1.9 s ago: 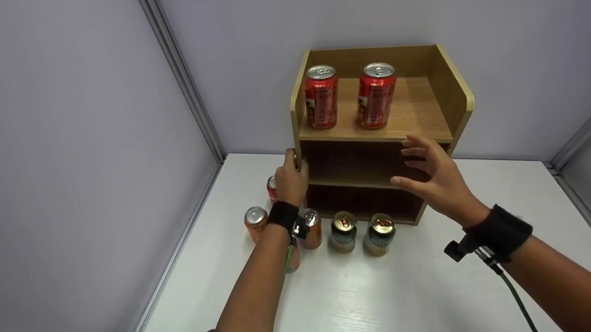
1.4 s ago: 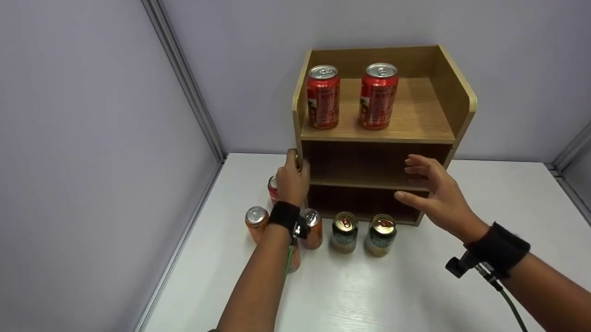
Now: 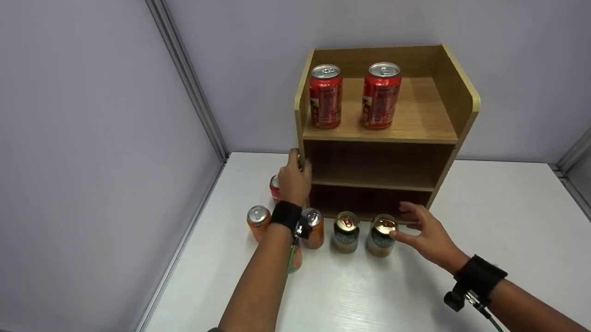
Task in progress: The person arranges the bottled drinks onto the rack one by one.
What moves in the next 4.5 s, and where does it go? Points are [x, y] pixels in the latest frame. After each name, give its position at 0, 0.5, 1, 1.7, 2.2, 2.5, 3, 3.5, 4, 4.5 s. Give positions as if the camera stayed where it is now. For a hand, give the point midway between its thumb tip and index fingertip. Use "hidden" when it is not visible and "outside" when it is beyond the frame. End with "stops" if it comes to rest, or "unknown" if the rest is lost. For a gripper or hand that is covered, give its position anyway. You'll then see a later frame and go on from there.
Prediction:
green and gold drink can: [382, 236] [382, 236] [382, 235] [383, 235] [382, 235] [382, 236] [384, 236] [389, 232] [391, 230] [393, 225]
right hand: [393, 217] [388, 224] [386, 226] [381, 229] [381, 228] [381, 228] [383, 227] [387, 224] [387, 221] [387, 214]

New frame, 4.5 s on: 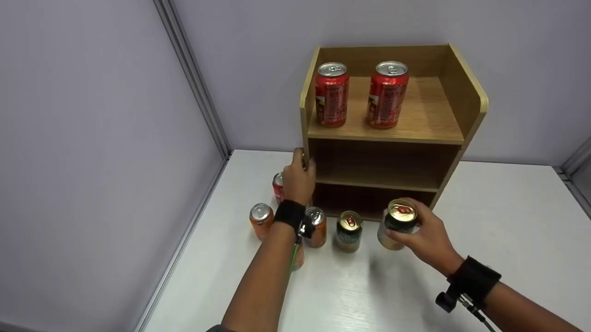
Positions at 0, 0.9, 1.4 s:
green and gold drink can: [398, 225] [414, 200] [428, 183]
right hand: [391, 214] [407, 188] [427, 166]

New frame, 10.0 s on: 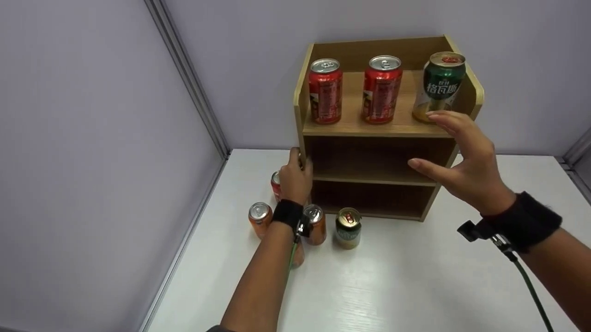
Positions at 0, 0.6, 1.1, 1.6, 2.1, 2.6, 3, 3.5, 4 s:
right hand: [417, 138] [389, 176] [367, 203] [356, 216] [346, 220] [343, 224] stops

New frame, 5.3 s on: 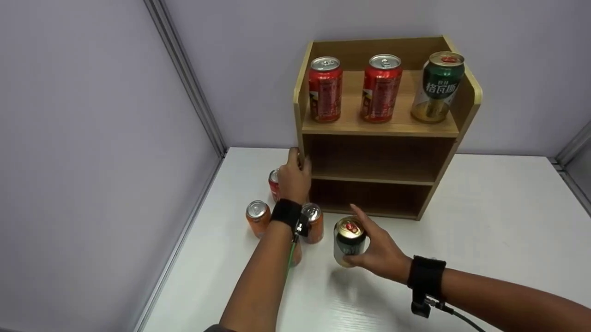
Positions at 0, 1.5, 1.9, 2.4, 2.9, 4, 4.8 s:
green and gold drink can: [349, 243] [347, 170] [341, 165] [335, 158] [332, 154] stops
right hand: [347, 229] [346, 161] [341, 157] [333, 154] [331, 146] [326, 143] [327, 141]

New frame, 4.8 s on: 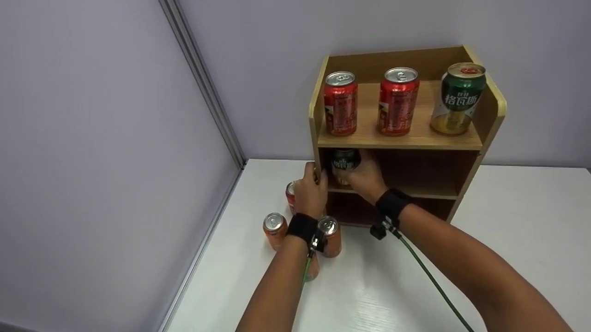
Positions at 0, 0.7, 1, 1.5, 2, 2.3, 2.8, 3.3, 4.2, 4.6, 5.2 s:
left hand: [322, 168] [323, 168] [322, 168] [322, 168] [323, 168] [323, 168] [323, 168] [322, 168] [322, 169] [322, 169] [323, 191]
right hand: [344, 154] [349, 158] [356, 166] [368, 181] [400, 188] [436, 177] [479, 178] [481, 191] [448, 194] [440, 198] [443, 197]

